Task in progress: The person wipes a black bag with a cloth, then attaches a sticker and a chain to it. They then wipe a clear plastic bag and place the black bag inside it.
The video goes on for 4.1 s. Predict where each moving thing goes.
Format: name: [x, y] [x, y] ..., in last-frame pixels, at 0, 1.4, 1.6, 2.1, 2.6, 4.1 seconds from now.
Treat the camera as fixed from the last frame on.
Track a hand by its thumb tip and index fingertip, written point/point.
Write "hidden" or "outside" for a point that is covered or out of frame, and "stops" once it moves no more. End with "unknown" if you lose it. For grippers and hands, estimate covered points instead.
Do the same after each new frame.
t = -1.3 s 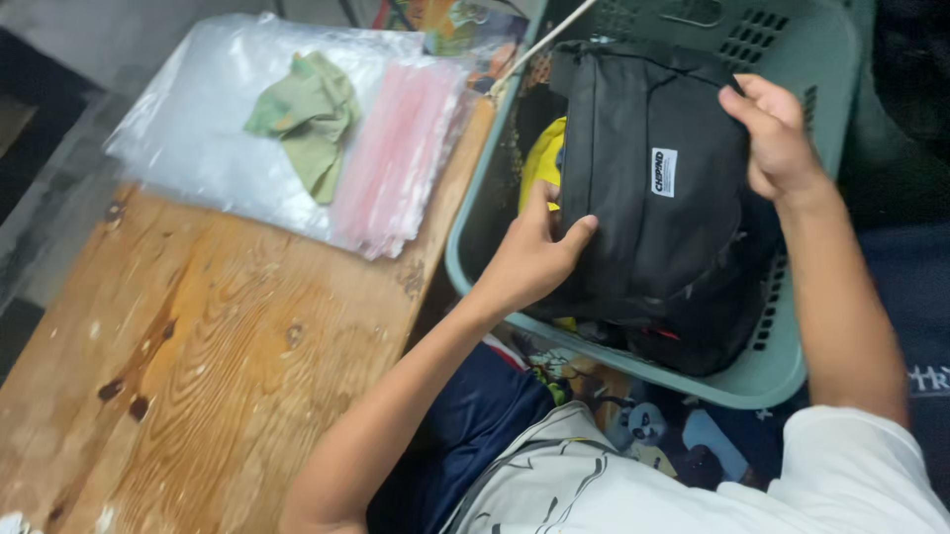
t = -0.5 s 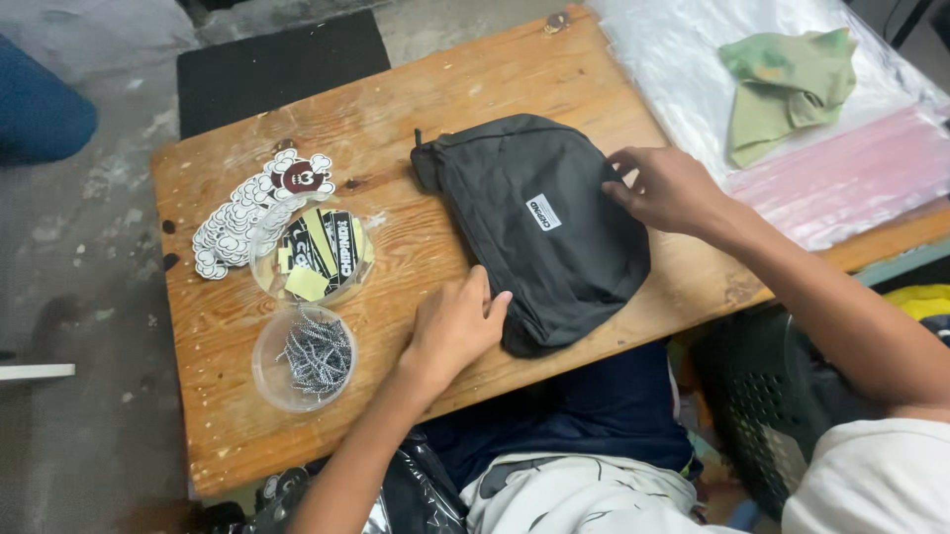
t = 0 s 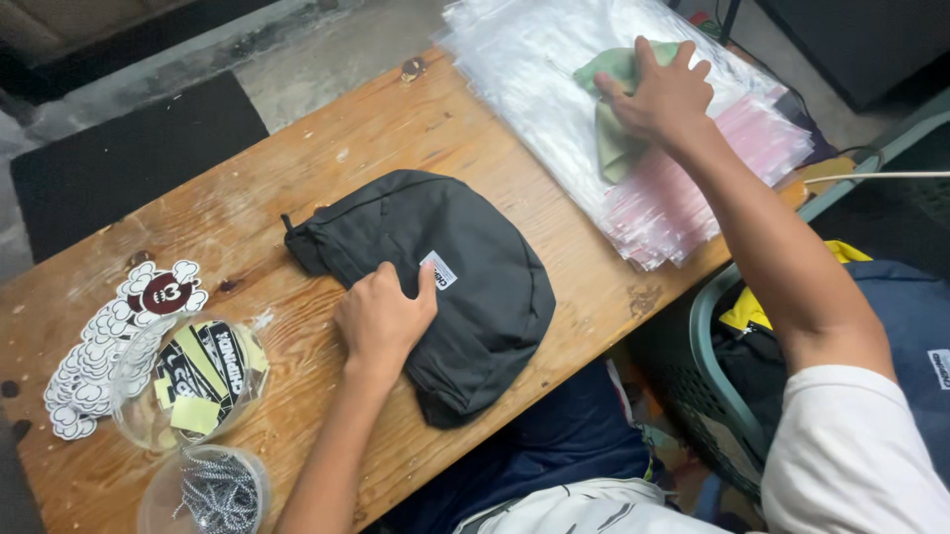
black pouch bag with white label: [438, 289] [431, 298] [421, 305] [436, 305] stops
light green cloth: [626, 101] [489, 397] [476, 285] [429, 244] [494, 237] [437, 332]
left hand: [429, 267]/[394, 298] [390, 288]/[387, 302] [402, 291]/[393, 283] [406, 298]/[386, 266] [405, 296]/[398, 262] [349, 294]/[338, 274]
right hand: [597, 72]/[640, 42] [516, 412]/[485, 410] [480, 287]/[446, 248] [425, 236]/[393, 220] [496, 224]/[463, 200] [393, 321]/[380, 307]

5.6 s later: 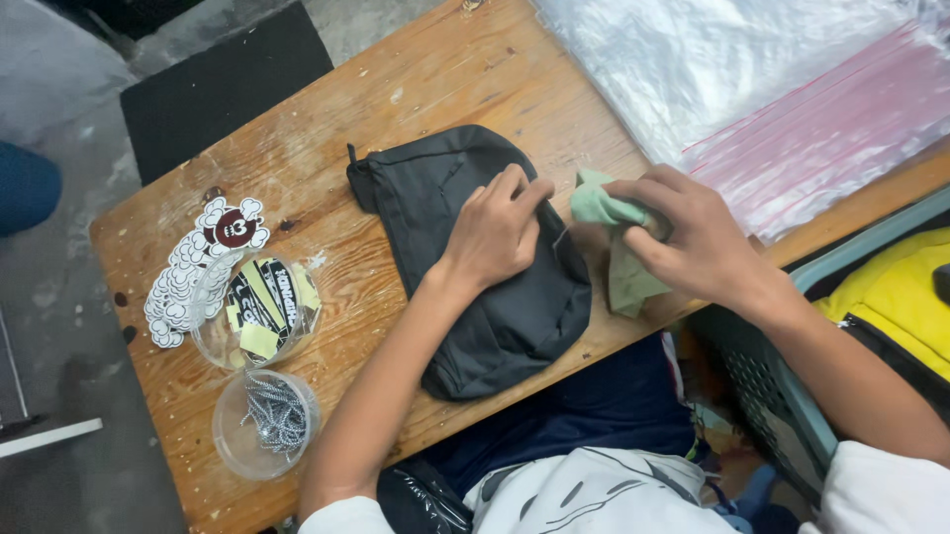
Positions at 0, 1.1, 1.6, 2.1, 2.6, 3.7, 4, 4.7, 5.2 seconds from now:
black pouch bag with white label: [478, 267] [469, 277] [471, 279] [470, 285] [476, 292] [474, 292] [475, 289] [478, 289] [473, 284]
light green cloth: [620, 237] [686, 424] [572, 363] [539, 289] [413, 196] [488, 269] [492, 380] [524, 245] [573, 313]
left hand: [524, 213]/[552, 196] [506, 227]/[523, 214] [548, 232]/[553, 198] [406, 250]/[413, 228] [399, 268]/[378, 247] [423, 258]/[425, 276] [422, 256]/[425, 276] [444, 268]/[444, 251] [436, 275]/[442, 250]
right hand: [633, 229]/[604, 192] [632, 394]/[616, 387] [571, 359]/[572, 342] [565, 312]/[528, 268] [410, 182]/[381, 159] [478, 289]/[464, 268] [513, 403]/[491, 393] [511, 223]/[501, 196] [606, 306]/[547, 302]

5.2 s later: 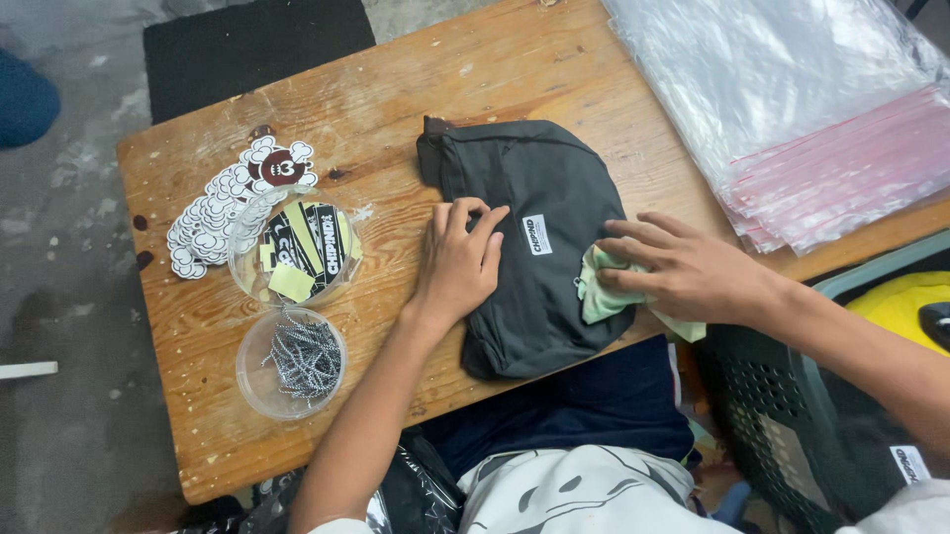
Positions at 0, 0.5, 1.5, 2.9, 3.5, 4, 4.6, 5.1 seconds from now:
black pouch bag with white label: [531, 249] [525, 257] [539, 264] [525, 215] stops
light green cloth: [620, 291] [638, 304] [621, 346] [420, 121] [549, 391] [454, 143] [565, 134] [575, 350]
left hand: [497, 235]/[505, 214] [497, 220]/[486, 233] [500, 237]/[507, 233] [461, 219]/[433, 181] [453, 220]/[450, 190] [495, 228]/[488, 185] [497, 229]/[491, 181] [500, 228]/[499, 182]
right hand: [651, 290]/[600, 276] [587, 304]/[585, 261] [625, 333]/[602, 320] [463, 133]/[445, 107] [572, 378]/[536, 378] [466, 163]/[453, 137] [572, 135]/[560, 117] [598, 353]/[568, 329]

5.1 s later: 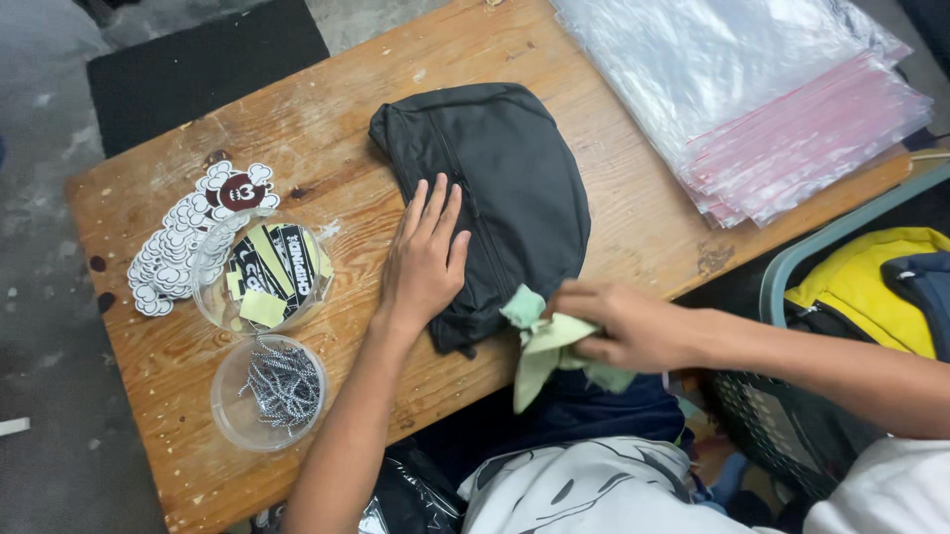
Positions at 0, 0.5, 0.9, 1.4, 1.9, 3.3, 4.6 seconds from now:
black pouch bag with white label: [490, 211] [493, 208] [494, 211] [496, 229] [493, 224] [489, 190] [501, 232]
light green cloth: [552, 347] [483, 311] [448, 345] [505, 117] [547, 324] [577, 151] [712, 43]
left hand: [467, 233]/[460, 187] [456, 232]/[460, 186] [435, 226]/[423, 174] [482, 250]/[458, 185] [481, 245]/[455, 186] [397, 259]/[389, 230] [186, 379]/[196, 347]
right hand: [575, 348]/[543, 327] [518, 338]/[484, 312] [495, 359]/[458, 341] [531, 122]/[514, 78] [588, 336]/[537, 319] [550, 130]/[540, 142] [308, 306]/[299, 294]

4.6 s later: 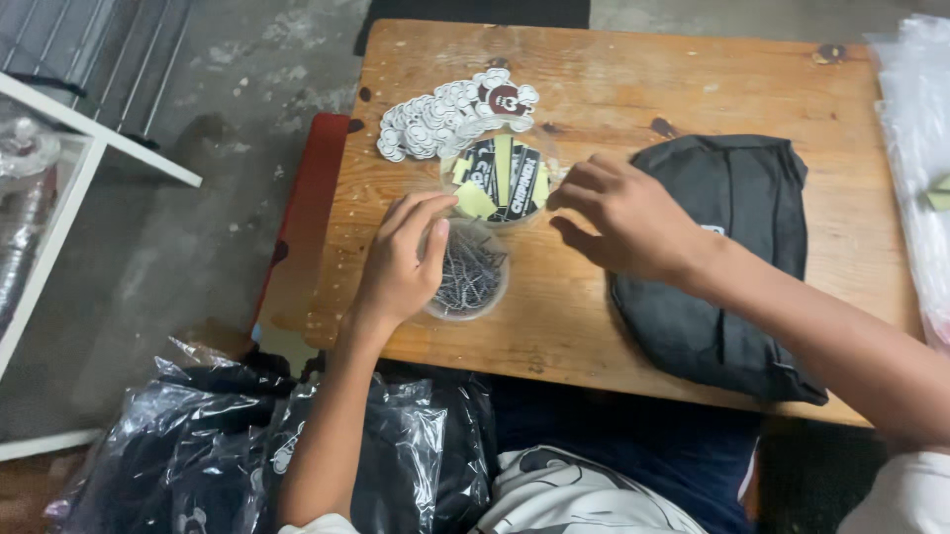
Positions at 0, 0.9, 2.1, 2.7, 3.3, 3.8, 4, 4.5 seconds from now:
brown and white crossbones sticker tag: [506, 99] [506, 99] [616, 131] [774, 246] [750, 282] [746, 276] [745, 278] [742, 299]
short silver ball chain: hidden [430, 182] [721, 171] [859, 238] [784, 293] [792, 283] [796, 291] [787, 313]
left hand: [443, 220]/[460, 201] [392, 125]/[428, 123] [635, 154]/[595, 71] [781, 240]/[761, 234] [754, 278]/[737, 273] [750, 271]/[731, 271] [753, 272]/[732, 272] [752, 294]/[746, 260]
right hand: [554, 223]/[557, 209] [461, 120]/[480, 132] [657, 113]/[667, 126] [873, 247]/[854, 223] [789, 290]/[771, 291] [800, 285]/[809, 258] [797, 297]/[791, 278] [809, 307]/[799, 312]

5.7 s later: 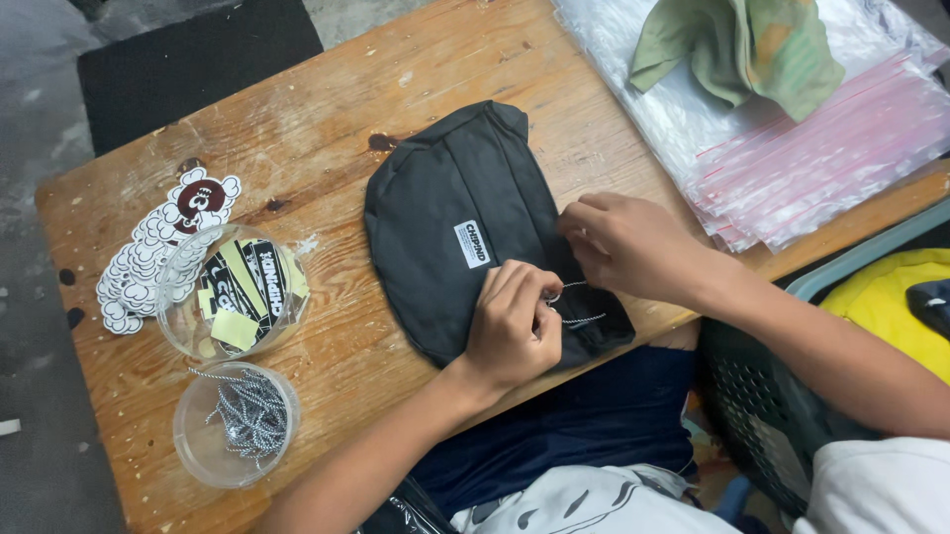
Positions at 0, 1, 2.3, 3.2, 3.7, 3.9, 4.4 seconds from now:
brown and white crossbones sticker tag: [540, 309] [547, 298] [547, 294] [548, 308] [549, 327] [528, 296] [519, 285]
short silver ball chain: [573, 304] [571, 307] [570, 305] [578, 312] [586, 322] [604, 310] [614, 299]
left hand: [535, 300]/[560, 293] [533, 301]/[548, 279] [533, 300]/[546, 276] [544, 282]/[550, 266] [580, 279]/[591, 282] [598, 309]/[603, 303] [600, 294]/[607, 298]
right hand: [570, 241]/[570, 234] [561, 219]/[569, 201] [583, 236]/[557, 235] [589, 338]/[597, 314] [619, 299]/[614, 292] [626, 292]/[625, 280] [637, 283]/[636, 274]

